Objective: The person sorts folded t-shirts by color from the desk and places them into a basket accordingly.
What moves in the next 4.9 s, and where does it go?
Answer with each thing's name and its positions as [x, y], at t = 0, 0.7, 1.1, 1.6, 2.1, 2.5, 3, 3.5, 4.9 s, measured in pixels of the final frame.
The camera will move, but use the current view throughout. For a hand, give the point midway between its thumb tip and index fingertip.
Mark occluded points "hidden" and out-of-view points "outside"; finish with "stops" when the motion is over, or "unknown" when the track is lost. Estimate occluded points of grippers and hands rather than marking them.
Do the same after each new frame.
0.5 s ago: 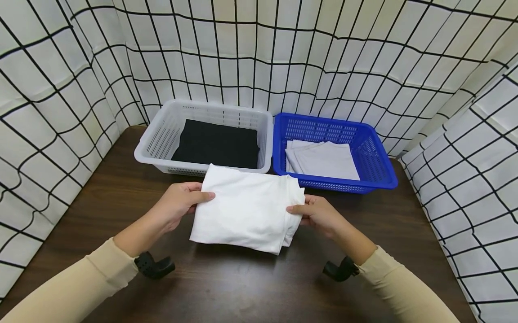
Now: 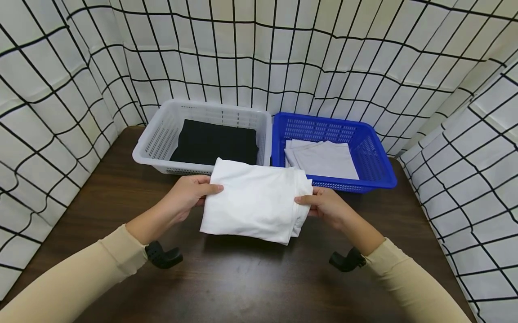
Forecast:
folded white t-shirt: [256, 201] [273, 183] [282, 175] [291, 162] [298, 152] [307, 145] [314, 134] [317, 136] [323, 152]
left hand: [214, 186] [230, 168] [240, 159] [249, 146] [258, 135] [266, 127] [274, 117] [276, 121] [285, 147]
right hand: [284, 197] [300, 180] [309, 170] [316, 157] [322, 146] [330, 138] [336, 129] [337, 131] [335, 142]

